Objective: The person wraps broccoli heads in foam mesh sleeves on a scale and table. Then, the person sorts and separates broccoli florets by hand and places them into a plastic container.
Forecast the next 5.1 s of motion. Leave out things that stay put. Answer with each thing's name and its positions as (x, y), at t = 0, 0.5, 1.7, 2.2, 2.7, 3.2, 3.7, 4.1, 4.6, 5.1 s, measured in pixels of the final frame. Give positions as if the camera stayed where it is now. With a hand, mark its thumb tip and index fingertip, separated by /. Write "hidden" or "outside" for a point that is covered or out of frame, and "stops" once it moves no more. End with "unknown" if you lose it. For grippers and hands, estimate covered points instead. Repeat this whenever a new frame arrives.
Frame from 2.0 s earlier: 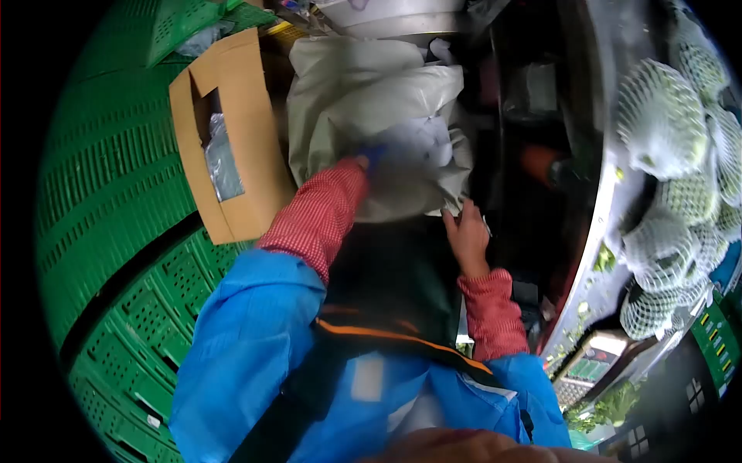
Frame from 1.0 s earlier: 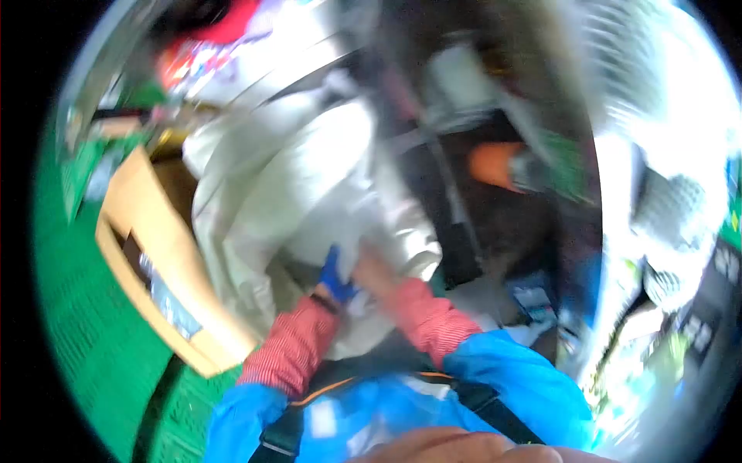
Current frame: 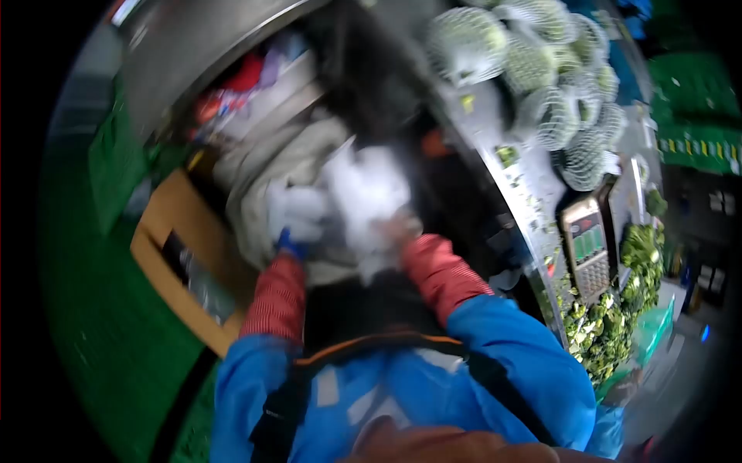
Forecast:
bunch of white foam mesh sleeves: (348, 206) (336, 213) (659, 245) (649, 254) stops
white foam mesh sleeve: hidden hidden hidden (685, 271) (688, 268) (712, 314) (666, 308) (670, 271) (640, 286) (645, 298)
left hand: (288, 227)/(299, 225) (336, 261)/(350, 247) (684, 245)/(678, 231) (684, 258)/(682, 250) (685, 239)/(687, 224) (674, 264)/(694, 243) (676, 262)/(678, 246) (664, 254)/(658, 257) (646, 255)/(639, 261) (643, 281)/(636, 276)
right hand: (360, 213)/(359, 194) (360, 274)/(358, 246) (665, 277)/(657, 279) (676, 290)/(670, 283) (686, 288)/(683, 283) (701, 311)/(708, 314) (673, 300)/(678, 298) (668, 282)/(672, 284) (633, 292)/(628, 282) (645, 294)/(644, 282)

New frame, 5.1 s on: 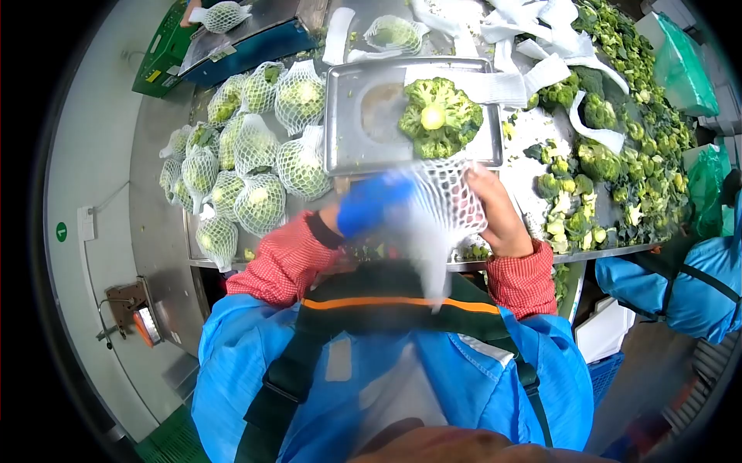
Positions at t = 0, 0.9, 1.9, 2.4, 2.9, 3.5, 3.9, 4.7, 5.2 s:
broccoli head: (439, 117) (443, 137) (441, 137) (372, 98) (262, 92) stops
white foam mesh sleeve: (438, 214) (443, 133) (441, 140) (375, 99) (262, 92) stops
broccoli head: (598, 161) (598, 161) (598, 161) (598, 161) (603, 160) (498, 134) (520, 157) (551, 183) (547, 181)
metal knife: (534, 216) (534, 216) (534, 216) (534, 216) (534, 216) (534, 216) (545, 224) (568, 214) (574, 219)
left hand: (415, 198)/(432, 179) (418, 86)/(437, 97) (371, 143)/(371, 146) (351, 93)/(366, 84) (266, 73)/(238, 61) (483, 125)/(466, 83) (514, 156)/(510, 125) (552, 183)/(544, 153) (547, 183)/(538, 148)
right hand: (467, 183)/(451, 170) (503, 118)/(482, 125) (479, 146)/(445, 162) (462, 140)/(480, 104) (603, 163)/(622, 170) (520, 163)/(522, 146) (532, 220)/(534, 219) (553, 229)/(554, 231) (558, 227)/(558, 228)

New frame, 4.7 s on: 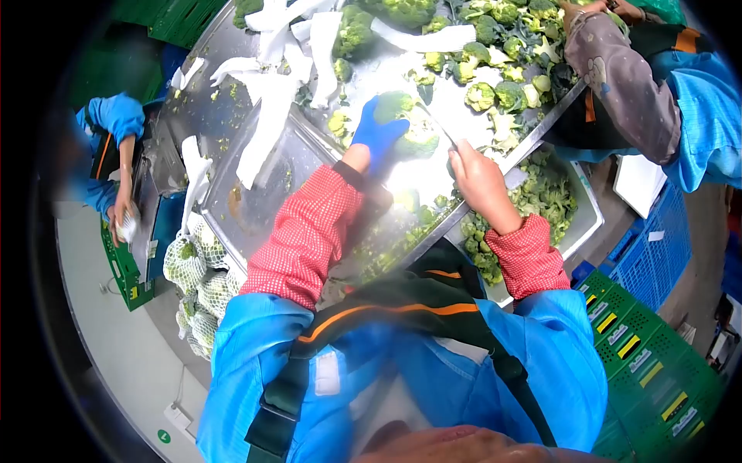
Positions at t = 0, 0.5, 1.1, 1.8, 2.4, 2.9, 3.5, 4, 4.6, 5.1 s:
broccoli head: (406, 125) (409, 123) (408, 126) (390, 147) (263, 196) (244, 219) (244, 219) (244, 219) (271, 187) (279, 297)
metal knife: (448, 135) (447, 141) (454, 133) (453, 142) (452, 152) (408, 144) stops
cut broccoli piece: hidden hidden (436, 105) (486, 114) hidden hidden hidden hidden hidden hidden
white foam mesh sleeve: (265, 130) (265, 130) (265, 130) (265, 130) (265, 130) (261, 135) (275, 310) (297, 316) (285, 172) (295, 280)
left hand: (407, 123)/(383, 101) (412, 123)/(384, 98) (409, 131)/(390, 94) (376, 155)/(374, 112) (266, 203)/(252, 171) (195, 247)/(188, 228) (214, 252)/(197, 220) (261, 252)/(271, 236) (234, 163)/(252, 158) (254, 267)/(268, 248)
right hand: (453, 160)/(460, 158) (453, 156)/(454, 156) (457, 147)/(460, 150) (489, 119)/(503, 109) (448, 162)/(452, 154) (271, 98)/(291, 56) (195, 226)/(195, 223) (296, 301)/(287, 291) (320, 146)/(321, 152) (302, 201)/(278, 226)

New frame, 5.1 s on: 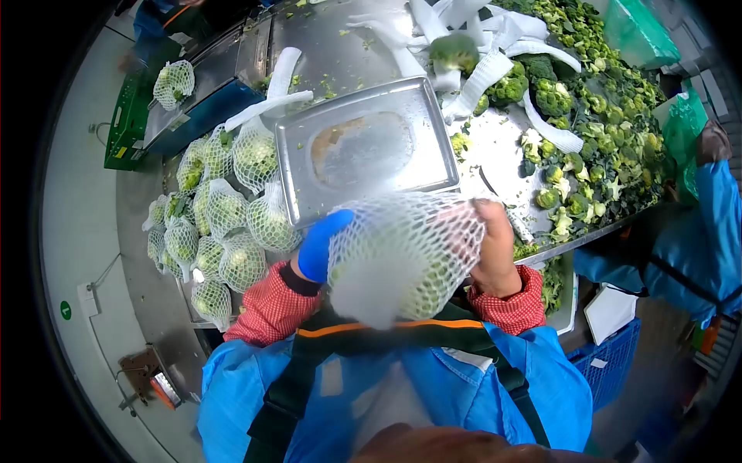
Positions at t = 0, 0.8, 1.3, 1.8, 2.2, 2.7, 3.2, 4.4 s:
broccoli head: (388, 266) (372, 159) (308, 94) (294, 75) stops
white foam mesh sleeve: (397, 257) (369, 144) (305, 86) (294, 73) stops
broccoli head: (453, 56) (453, 56) (450, 61) (462, 51) (452, 68) (389, 156) hidden (400, 191)
white foam mesh sleeve: hidden (354, 45) (354, 45) (364, 51) (318, 64) (328, 196) (305, 228) (400, 186)
left hand: (350, 220)/(374, 211) (327, 133)/(351, 122) (294, 81)/(279, 71) (356, 52)/(357, 50) (319, 33)/(320, 31) (346, 156)/(355, 133) (348, 181)/(357, 158) (369, 164)/(388, 149)
right hand: (483, 202)/(449, 207) (420, 128)/(393, 142) (454, 93)/(444, 61) (460, 75)/(473, 48) (489, 87)/(477, 74) (412, 146)/(432, 102) (373, 169)/(377, 167) (456, 154)/(431, 151)

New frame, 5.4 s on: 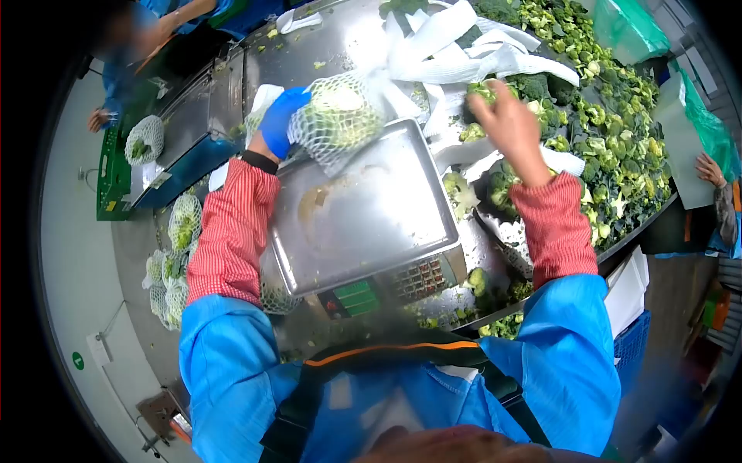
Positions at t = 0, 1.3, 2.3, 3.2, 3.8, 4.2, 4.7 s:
broccoli head: (340, 113) (316, 88) stops
white foam mesh sleeve: (337, 119) (316, 87) stops
broccoli head: (488, 98) (377, 202) (360, 217) (379, 259) (300, 152) (259, 85) (255, 36)
white foam mesh sleeve: hidden (310, 194) (371, 244) (380, 241) (302, 149) (259, 83) (255, 36)
white foam mesh sleeve: hidden hidden (489, 188) (489, 188) (489, 188) (489, 188) (499, 199)
left hand: (304, 96)/(313, 92) (316, 182)/(308, 162) (341, 274)/(358, 244) (313, 209)/(348, 202) (252, 139)/(285, 123) (258, 100)/(275, 100) (510, 169)/(498, 141)
right hand: (470, 98)/(490, 92) (403, 188)/(422, 148) (414, 276)/(396, 256) (443, 197)/(418, 196) (364, 186)/(354, 190) (528, 184)/(550, 170) (523, 194)/(525, 194)

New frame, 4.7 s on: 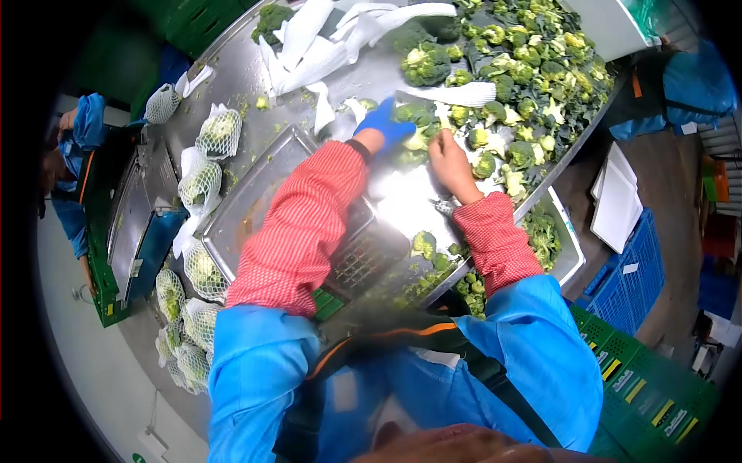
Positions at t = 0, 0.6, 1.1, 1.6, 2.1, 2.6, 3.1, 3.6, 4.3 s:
leafy broccoli head: (415, 131) (297, 182) (287, 205) (287, 205) (287, 205) (299, 222) (301, 220) (214, 136) (204, 117)
white foam mesh sleeve: (358, 161) (377, 166) (279, 346) (318, 365) (281, 343) (278, 230) (278, 220) (212, 131) (204, 117)
broccoli head: (425, 64) (425, 64) (425, 64) (425, 64) (425, 64) (425, 64) (425, 64) (421, 65) (339, 173)
white foam mesh sleeve: hidden hidden hidden hidden hidden hidden (295, 34) (295, 34) (288, 61)
left hand: (411, 125)/(393, 104) (266, 177)/(276, 174) (320, 266)/(337, 255) (380, 300)/(382, 286) (295, 303)/(305, 280) (234, 195)/(264, 185) (252, 221)/(262, 190) (192, 134)/(193, 135) (282, 66)/(276, 53)
right hand: (435, 142)/(439, 141) (397, 165)/(415, 167) (389, 253)/(371, 253) (365, 290)/(362, 292) (337, 273)/(316, 263) (340, 164)/(332, 169) (315, 186)/(294, 188) (413, 51)/(443, 34) (356, 147)/(345, 127)

